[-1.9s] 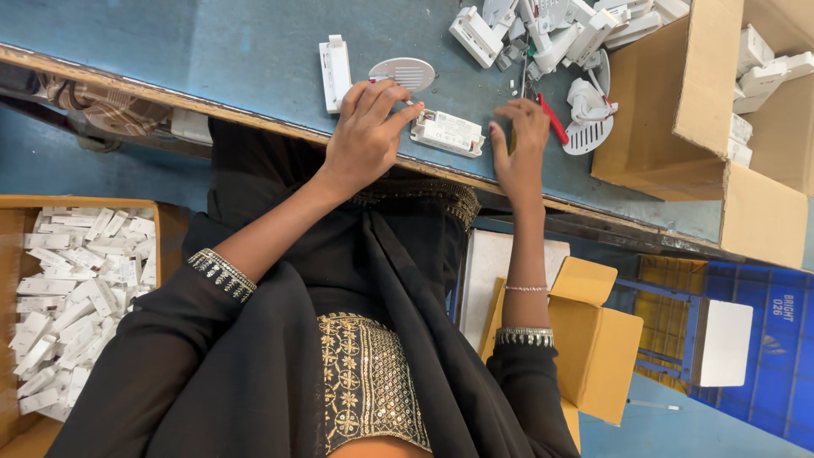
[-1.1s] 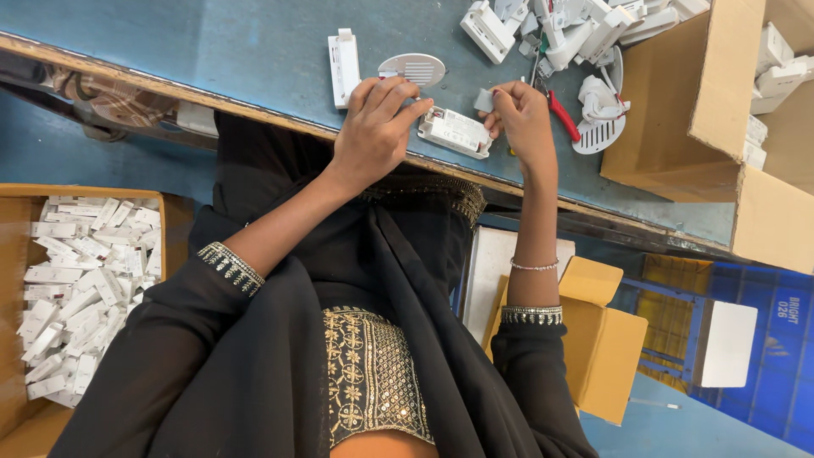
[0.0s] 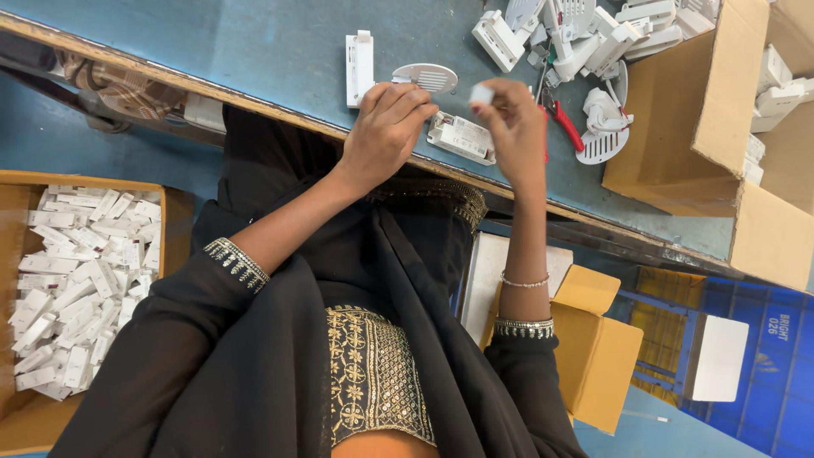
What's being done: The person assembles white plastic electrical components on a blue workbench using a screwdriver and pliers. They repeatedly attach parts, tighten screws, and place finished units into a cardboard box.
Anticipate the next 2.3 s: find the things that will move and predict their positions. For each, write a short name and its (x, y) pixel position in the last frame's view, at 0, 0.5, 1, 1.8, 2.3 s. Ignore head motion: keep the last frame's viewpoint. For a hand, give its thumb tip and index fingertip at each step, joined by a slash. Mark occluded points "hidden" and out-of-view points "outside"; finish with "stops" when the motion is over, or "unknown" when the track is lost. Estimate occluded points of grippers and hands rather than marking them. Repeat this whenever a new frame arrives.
small white terminal cap: (481, 95) (449, 115) (447, 116) hidden hidden
left hand: (421, 120)/(432, 106) (420, 123)/(427, 111) (421, 121)/(427, 111) (434, 124)/(438, 99) (437, 137)/(442, 114)
right hand: (476, 107)/(482, 92) (449, 123)/(455, 107) (445, 129)/(444, 101) (448, 137)/(449, 117) (444, 151)/(452, 117)

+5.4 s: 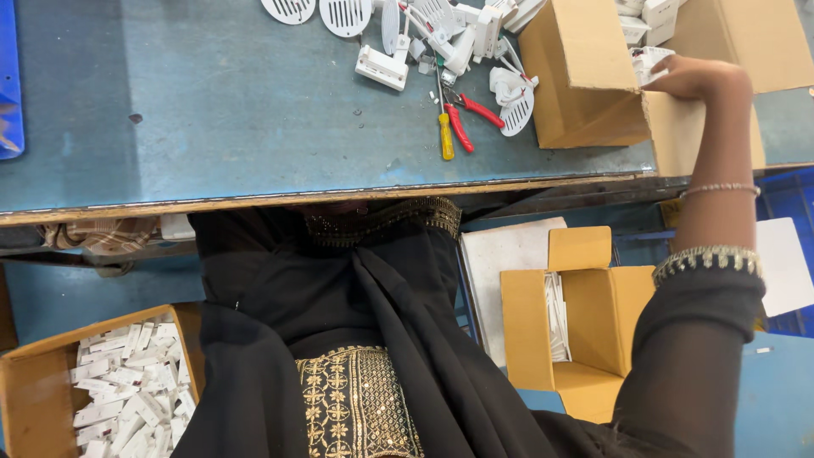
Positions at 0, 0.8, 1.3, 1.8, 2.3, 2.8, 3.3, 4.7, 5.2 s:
white track adapter with round vented plate: (289, 5) (289, 5) outside (246, 64) (259, 101) (261, 103) (266, 101) (254, 101) (257, 104)
white rectangular LED driver: hidden hidden (681, 85) (426, 126) (388, 129) (370, 149) (388, 151) stops
right hand: (639, 87)/(654, 73) (640, 98)/(683, 67) (731, 59)/(727, 46) (456, 139)/(454, 125) (390, 159)/(411, 131) (386, 162)/(374, 126) (322, 119)/(319, 111) (311, 108)/(307, 107) (316, 103)/(313, 105)

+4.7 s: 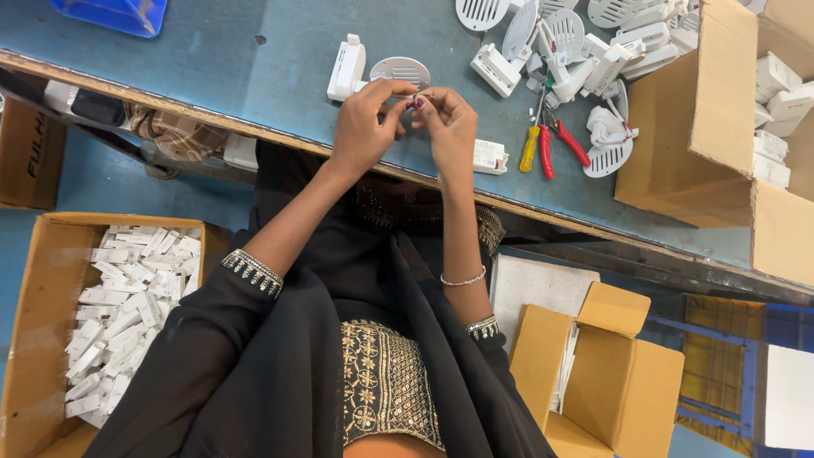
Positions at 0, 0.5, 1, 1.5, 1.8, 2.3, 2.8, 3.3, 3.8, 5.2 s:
white track adapter with round vented plate: (374, 75) (376, 78) (373, 79) (383, 79) (381, 80) (386, 82) (382, 81) (378, 88) (390, 87) (387, 109)
left hand: (410, 102)/(412, 90) (406, 97)/(404, 93) (407, 99)/(406, 95) (410, 99)/(408, 98) (414, 106)/(420, 89) (421, 86)/(420, 90) (424, 83)/(417, 78) (412, 121)/(408, 106) (420, 113)/(412, 110) (422, 137)/(417, 128)
right hand: (421, 97)/(417, 95) (426, 94)/(423, 94) (418, 96)/(417, 96) (427, 99)/(428, 102) (423, 101)/(424, 96) (425, 102)/(427, 104) (421, 106)/(422, 106) (420, 110)/(422, 110) (433, 110)/(434, 113) (504, 150)/(536, 137)

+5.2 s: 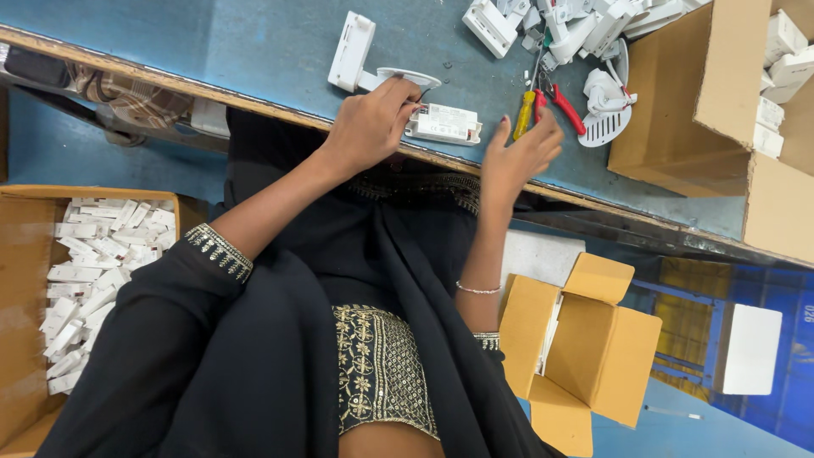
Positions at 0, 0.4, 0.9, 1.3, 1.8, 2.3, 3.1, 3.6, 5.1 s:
white track adapter with round vented plate: (378, 71) (377, 70) (376, 70) (375, 73) (376, 72) (375, 73) (393, 65) (394, 66) (384, 72)
yellow-handled screwdriver: (529, 93) (581, 83) (625, 105) (520, 93) (514, 90) (503, 86) (518, 87) (530, 108) (501, 97)
left hand: (417, 107)/(412, 97) (409, 109)/(409, 98) (411, 110)/(411, 100) (411, 112)/(410, 100) (411, 112)/(409, 101) (407, 113)/(412, 100) (408, 120)/(418, 102) (407, 118)/(417, 101) (425, 110)/(420, 103)
right hand: (505, 122)/(541, 109) (589, 101)/(602, 96) (787, 106)/(699, 107) (648, 67)/(574, 97) (630, 62)/(562, 93) (605, 47)/(548, 80) (609, 53)/(554, 86) (641, 84)/(577, 118) (589, 58)/(540, 100)

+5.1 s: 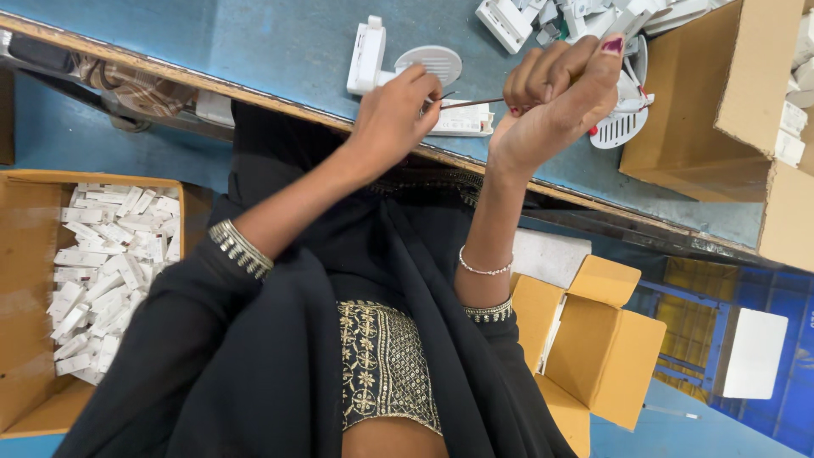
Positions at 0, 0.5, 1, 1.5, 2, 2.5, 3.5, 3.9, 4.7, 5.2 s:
white track adapter with round vented plate: (397, 64) (421, 51) (419, 53) (412, 47) (412, 46) (413, 45) (423, 38) (418, 38) (412, 41) (412, 43)
yellow-handled screwdriver: (521, 97) (519, 96) (518, 94) (514, 90) (511, 93) (515, 95) (528, 87) (598, 132) (542, 102) (531, 83)
left hand: (437, 105)/(433, 98) (442, 101)/(449, 80) (430, 108)/(438, 100) (414, 107)/(418, 101) (415, 110)/(416, 105) (418, 102)/(414, 97) (426, 100)/(425, 95) (409, 95)/(423, 83) (412, 91)/(417, 83) (410, 93)/(422, 78)
right hand: (616, 59)/(561, 100) (609, 61)/(554, 98) (615, 59)/(561, 98) (615, 50)/(561, 91) (611, 59)/(557, 98) (616, 62)/(561, 101) (624, 51)/(567, 89) (681, 141)/(638, 156) (512, 123)/(523, 93) (545, 60)/(553, 51)

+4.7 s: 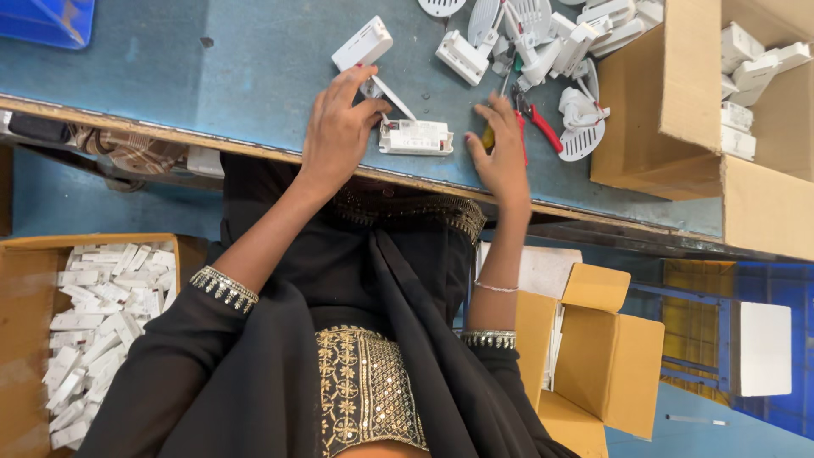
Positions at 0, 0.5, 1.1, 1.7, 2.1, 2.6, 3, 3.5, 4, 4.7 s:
white track adapter with round vented plate: (374, 74) (374, 75) (366, 74) (360, 78) (346, 96) (349, 93) (352, 94) (353, 94) (356, 90) (369, 91)
yellow-handled screwdriver: (495, 112) (483, 97) stops
small white terminal cap: hidden hidden (458, 108) (415, 113) (408, 120) (401, 122) (400, 123) (400, 125) (404, 126) hidden
left hand: (380, 116)/(384, 108) (378, 118)/(387, 104) (376, 112)/(399, 88) (384, 106)/(391, 90) (377, 116)/(375, 114) (377, 122)/(373, 123) (370, 124)/(368, 123) (372, 122)/(369, 128) (376, 122)/(374, 120) (397, 143)/(389, 125)
right hand: (475, 135)/(480, 108) (497, 78)/(503, 70) (461, 117)/(463, 101) (412, 124)/(421, 103) (403, 129)/(414, 111) (407, 136)/(400, 111) (402, 135)/(395, 111) (402, 136)/(396, 117) (404, 137)/(403, 115) (400, 151)/(409, 119)

